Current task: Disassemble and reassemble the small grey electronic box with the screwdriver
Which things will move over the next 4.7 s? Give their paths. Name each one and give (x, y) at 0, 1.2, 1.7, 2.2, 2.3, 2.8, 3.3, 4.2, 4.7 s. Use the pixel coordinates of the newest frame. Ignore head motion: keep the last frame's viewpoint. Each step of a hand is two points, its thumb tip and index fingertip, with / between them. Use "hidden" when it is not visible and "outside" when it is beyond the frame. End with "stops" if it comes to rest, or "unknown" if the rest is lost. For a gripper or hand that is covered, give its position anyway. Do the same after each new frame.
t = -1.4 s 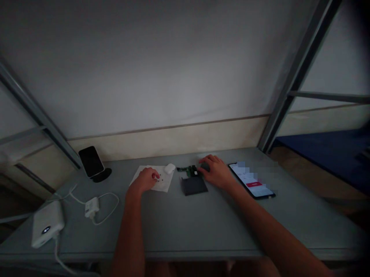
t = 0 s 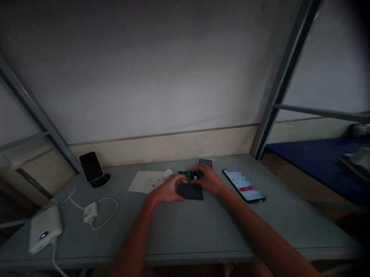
green circuit board: (191, 175) (196, 191) (196, 192) (194, 193) (194, 192) (196, 192) stops
left hand: (184, 203)/(186, 180) (185, 204)/(187, 182) (187, 205)/(186, 182) (186, 204)/(182, 183) (186, 205)/(182, 183) (189, 207)/(183, 184) (192, 206)/(187, 182) (159, 195)/(159, 195) (157, 195)/(158, 198)
right hand: (193, 181)/(193, 171) (200, 198)/(203, 191) (201, 200)/(201, 192) (204, 199)/(199, 193) (204, 199)/(199, 192) (206, 197)/(200, 191) (207, 195)/(201, 191) (207, 193)/(203, 185) (207, 193)/(203, 185)

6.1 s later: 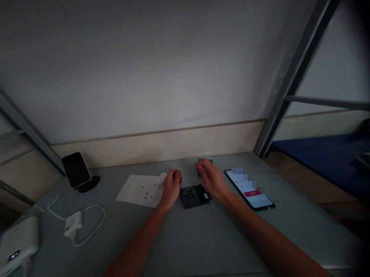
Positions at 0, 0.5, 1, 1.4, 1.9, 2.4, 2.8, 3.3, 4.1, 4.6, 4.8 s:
small red screwdriver: (200, 165) (195, 174) (189, 178) (189, 180) (188, 180) (192, 170) (192, 169) (192, 169) (191, 178) stops
left hand: (179, 171)/(181, 178) (177, 171)/(176, 174) (177, 171)/(178, 176) (178, 171)/(179, 176) (179, 171)/(181, 176) (181, 171)/(183, 180) (182, 171)/(183, 180) (183, 172)/(185, 180) (184, 190)/(190, 192) stops
right hand: (200, 167)/(196, 170) (195, 171)/(194, 177) (189, 177)/(187, 181) (188, 178)/(183, 175) (188, 179)/(181, 171) (195, 169)/(194, 166) (196, 167)/(197, 166) (196, 168)/(195, 167) (191, 175)/(187, 172) (190, 178)/(186, 175) (189, 178)/(185, 175)

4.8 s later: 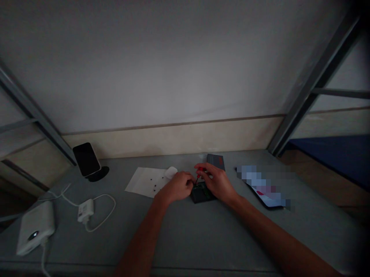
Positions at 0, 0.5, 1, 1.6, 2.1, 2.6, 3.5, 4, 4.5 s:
small red screwdriver: (199, 174) (198, 176) (196, 174) (194, 172) (196, 173) (195, 171) (196, 170) (205, 164) (203, 163)
left hand: (190, 184)/(198, 188) (187, 187)/(198, 187) (196, 178)/(199, 180) (197, 178)/(200, 174) (196, 177)/(200, 175) (195, 178)/(198, 176) (157, 192)/(161, 194) (184, 167)/(184, 170) (191, 169)/(190, 173)
right hand: (199, 172)/(195, 169) (199, 174)/(192, 176) (197, 172)/(188, 167) (194, 173)/(190, 170) (197, 171)/(188, 170) (196, 171)/(191, 172) (194, 171)/(192, 170) (209, 161)/(208, 159) (206, 162)/(206, 160)

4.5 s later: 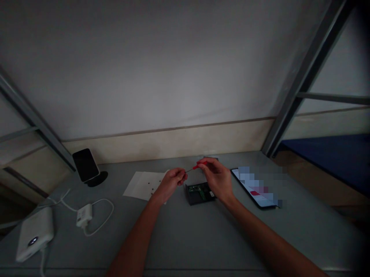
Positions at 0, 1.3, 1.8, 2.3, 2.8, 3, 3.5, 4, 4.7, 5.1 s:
small red screwdriver: (197, 166) (198, 168) (198, 169) (195, 171) (195, 171) (195, 171) (194, 172) (194, 173) (202, 169) (204, 172)
left hand: (187, 172)/(186, 176) (188, 172)/(187, 178) (189, 174)/(188, 179) (185, 171)/(182, 171) (185, 169)/(183, 171) (185, 170)/(183, 171) (186, 170)/(184, 173) (184, 167)/(181, 169) (200, 182)/(203, 185) (201, 187)/(208, 191)
right hand: (200, 165)/(200, 163) (200, 166)/(201, 165) (198, 168)/(200, 166) (196, 172)/(198, 171) (196, 172)/(198, 172) (196, 172)/(198, 171) (196, 174)/(195, 172) (194, 175)/(191, 173) (199, 170)/(197, 164) (204, 176)/(200, 174)

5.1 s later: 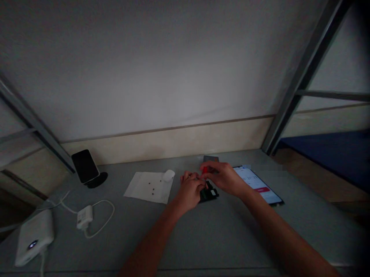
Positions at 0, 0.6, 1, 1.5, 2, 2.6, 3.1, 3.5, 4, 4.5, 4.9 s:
dark grey box base tray: (206, 194) (208, 193) (207, 192) (206, 191) (205, 190) (203, 190) (204, 191) (205, 191) (205, 191) (198, 189) (198, 189)
green circuit board: (209, 191) (212, 188) (210, 188) (210, 189) (207, 187) (203, 187) (206, 188) (206, 188) (206, 188) (200, 186) (200, 186)
left hand: (202, 186)/(208, 190) (203, 188)/(211, 190) (202, 186)/(209, 185) (212, 203)/(212, 180) (214, 196)/(212, 182) (206, 184)/(205, 180) (205, 181)/(205, 179) (204, 180)/(204, 178) (203, 179)/(204, 177) (198, 178)/(200, 176) (151, 193)/(154, 192)
right hand: (205, 174)/(201, 173) (208, 179)/(201, 180) (207, 178)/(202, 180) (207, 175)/(201, 177) (201, 177)/(200, 178) (200, 174)/(191, 161) (200, 174)/(196, 172) (200, 174)/(198, 174) (202, 172)/(201, 173) stops

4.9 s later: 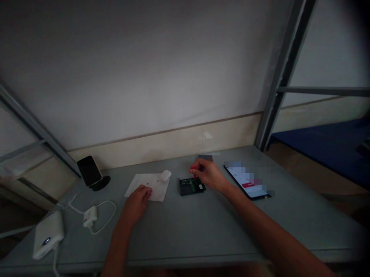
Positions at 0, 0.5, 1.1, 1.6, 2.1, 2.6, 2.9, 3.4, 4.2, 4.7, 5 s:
grey box cover: (205, 158) (205, 158) (205, 158) (205, 158) (205, 158) (205, 158) (205, 158) (205, 164) (205, 173) (200, 178) (196, 181)
dark grey box base tray: (191, 187) (191, 187) (191, 187) (191, 187) (191, 187) (191, 187) (191, 187) (191, 187) (191, 187) (189, 182) (185, 182)
green circuit board: (194, 185) (194, 185) (194, 185) (194, 185) (194, 185) (194, 185) (194, 185) (194, 185) (194, 185) (189, 178) hidden
small red screwdriver: (194, 172) (194, 169) (195, 162) (194, 165) (191, 168) (194, 166) (207, 158) hidden hidden hidden hidden
left hand: (148, 193)/(152, 193) (164, 181)/(169, 183) (184, 172)/(187, 174) (184, 173)/(188, 175) (185, 174)/(188, 175) (186, 177)/(189, 178) (174, 171)/(177, 174) (151, 189)/(153, 192) (181, 205)/(186, 178) (185, 193)/(185, 172) (188, 193)/(187, 173)
right hand: (190, 171)/(192, 172) (191, 173)/(191, 173) (196, 162)/(196, 162) (195, 164)/(195, 163) (194, 169)/(188, 167) (192, 167)/(192, 162) (212, 155)/(207, 152) (211, 173)/(204, 165) (212, 180)/(198, 166) (201, 180)/(195, 172) (199, 189)/(190, 178)

